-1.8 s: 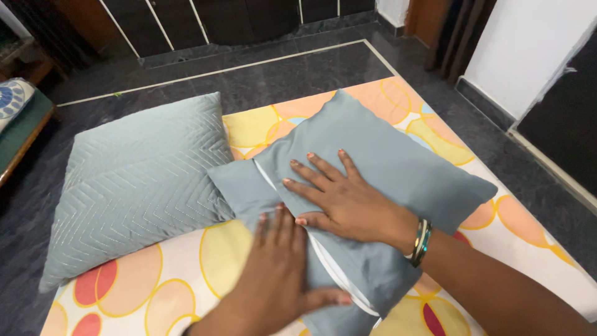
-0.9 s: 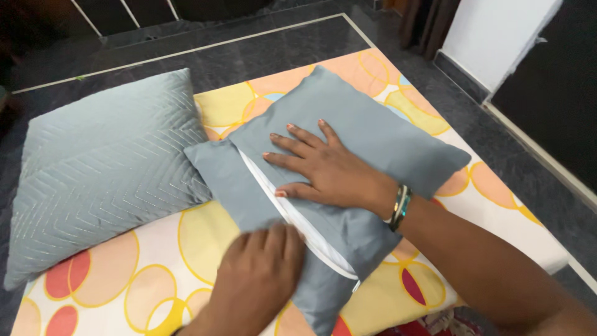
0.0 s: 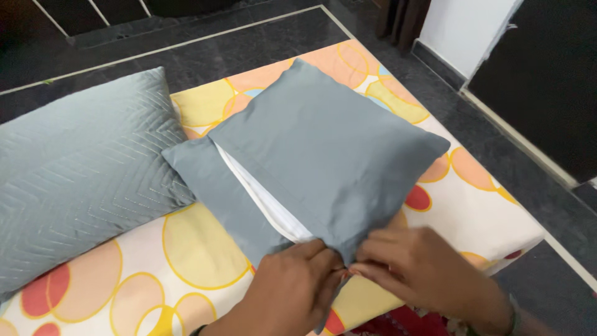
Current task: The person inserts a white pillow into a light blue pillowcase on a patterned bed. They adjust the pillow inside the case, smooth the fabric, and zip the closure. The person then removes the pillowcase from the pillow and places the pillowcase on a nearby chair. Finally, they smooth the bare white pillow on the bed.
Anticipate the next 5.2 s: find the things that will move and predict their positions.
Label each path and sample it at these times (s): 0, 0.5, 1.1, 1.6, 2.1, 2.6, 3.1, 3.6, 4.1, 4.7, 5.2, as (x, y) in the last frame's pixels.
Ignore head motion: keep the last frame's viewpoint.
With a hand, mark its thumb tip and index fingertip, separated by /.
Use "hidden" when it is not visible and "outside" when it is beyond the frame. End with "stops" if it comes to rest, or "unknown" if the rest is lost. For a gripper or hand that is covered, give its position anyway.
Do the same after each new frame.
left hand: (341, 279)/(335, 271) (345, 273)/(340, 267) (315, 242)/(304, 236) (322, 276)/(325, 251) (318, 273)/(315, 254) (328, 275)/(328, 263) (279, 219)/(280, 208) (198, 144)/(190, 143) (189, 133)/(184, 132) (312, 194)/(265, 128) (260, 188)/(221, 141)
right hand: (352, 273)/(362, 264) (352, 274)/(364, 265) (352, 277)/(362, 276) (349, 267)/(356, 250) (359, 259)/(363, 259) (356, 258)/(358, 256) (355, 259)/(361, 259) (352, 257)/(365, 261) (355, 260)/(362, 260) (289, 201)/(278, 153) (336, 151)/(341, 111)

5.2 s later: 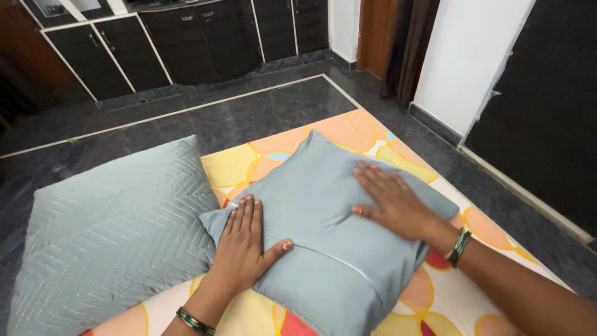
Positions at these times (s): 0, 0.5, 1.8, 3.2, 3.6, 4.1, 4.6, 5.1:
light blue quilted cushion: (331, 229) (329, 218) (314, 239) (312, 236) (314, 243) (329, 250) (337, 252) (307, 252)
left hand: (289, 246)/(253, 201) (280, 257)/(287, 211) (329, 266)/(308, 208) (322, 298)/(289, 239) (324, 286)/(267, 212) (303, 225)/(259, 198) (264, 200)/(237, 180) (344, 322)/(299, 231)
right hand: (359, 210)/(361, 172) (436, 158)/(423, 154) (269, 258)/(261, 209) (338, 294)/(329, 232) (332, 251)/(320, 203) (303, 211)/(297, 190) (362, 172)/(368, 160) (297, 293)/(299, 223)

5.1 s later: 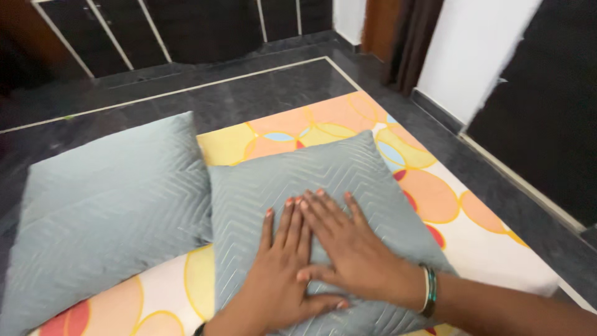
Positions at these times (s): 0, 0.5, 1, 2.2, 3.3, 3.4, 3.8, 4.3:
light blue quilted cushion: (312, 233) (312, 233) (324, 232) (316, 240) (326, 238) (326, 229) (365, 149) (378, 267)
left hand: (349, 306)/(305, 211) (275, 318)/(293, 278) outside/(305, 308) (330, 236)/(311, 175) (236, 240)/(201, 222) (240, 235)/(216, 216) (231, 205)/(220, 161) (285, 255)/(258, 198)
right hand: (301, 275)/(305, 202) (369, 257)/(377, 200) outside/(328, 270) (259, 211)/(266, 163) (402, 173)/(400, 164) (396, 177)/(394, 161) (427, 159)/(421, 114) (422, 183)/(403, 158)

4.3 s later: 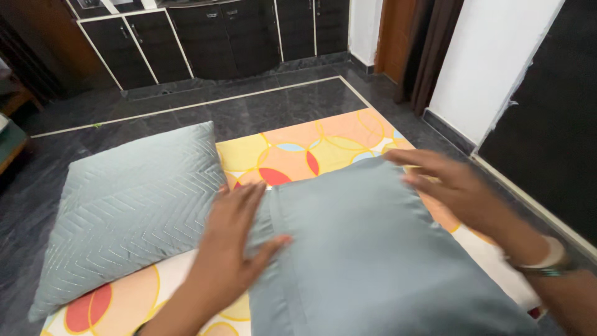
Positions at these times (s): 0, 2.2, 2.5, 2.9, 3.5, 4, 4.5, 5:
light blue quilted cushion: (364, 261) outside outside outside outside outside outside outside
light blue quilted cushion: (135, 210) (135, 210) (135, 210) (135, 210) (135, 210) (135, 210) (135, 210) (109, 227)
left hand: (281, 246)/(260, 194) outside outside outside outside outside outside outside
right hand: (408, 189)/(392, 167) (137, 221)/(124, 226) outside outside outside outside (200, 229)/(200, 187) (191, 211)/(227, 167)

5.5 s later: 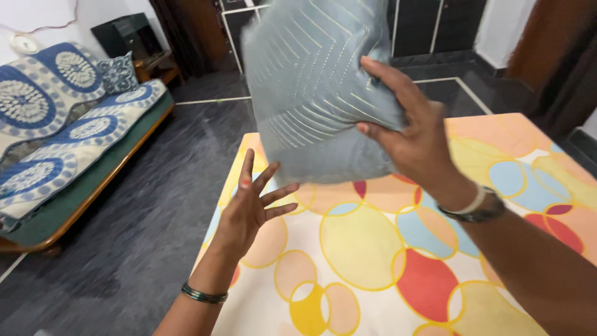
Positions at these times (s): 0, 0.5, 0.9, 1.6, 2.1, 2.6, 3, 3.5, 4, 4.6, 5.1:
light blue quilted cushion: (322, 89) (363, 237) (377, 219) (386, 222) (384, 236) (378, 238) (376, 246) stops
left hand: (245, 176)/(252, 150) (280, 208)/(290, 200) (309, 181)/(308, 164) (337, 218)/(309, 166) (327, 261)/(304, 199) (319, 279)/(302, 218) (295, 233)/(290, 240) (311, 183)/(306, 178) (310, 180)/(312, 179) (310, 172)/(313, 181) (305, 174)/(305, 182)
right hand: (356, 134)/(360, 75) (435, 304)/(406, 294) (437, 298)/(411, 274) (403, 272)/(408, 268) (392, 287)/(396, 267) (333, 191)/(328, 164) (329, 180)/(333, 182) (330, 186)/(327, 183) (322, 181)/(328, 177) (321, 174)/(319, 168) (313, 176)/(313, 173)

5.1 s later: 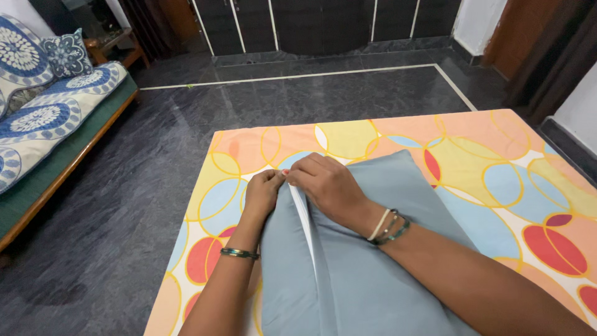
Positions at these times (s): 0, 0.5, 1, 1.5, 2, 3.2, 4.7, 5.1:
light blue quilted cushion: (364, 247) (372, 249) (374, 257) (373, 261) (369, 261) (378, 265) (441, 273) (507, 187)
left hand: (285, 171)/(285, 180) (286, 172)/(283, 181) (286, 172)/(281, 176) (320, 282)/(317, 269) outside (258, 223)/(258, 212) (386, 206)/(353, 146) (412, 202)/(385, 144)
right hand: (294, 184)/(293, 180) (344, 315)/(328, 294) outside outside/(349, 322) outside/(322, 326) outside (432, 292)/(453, 177) (400, 200)/(423, 139)

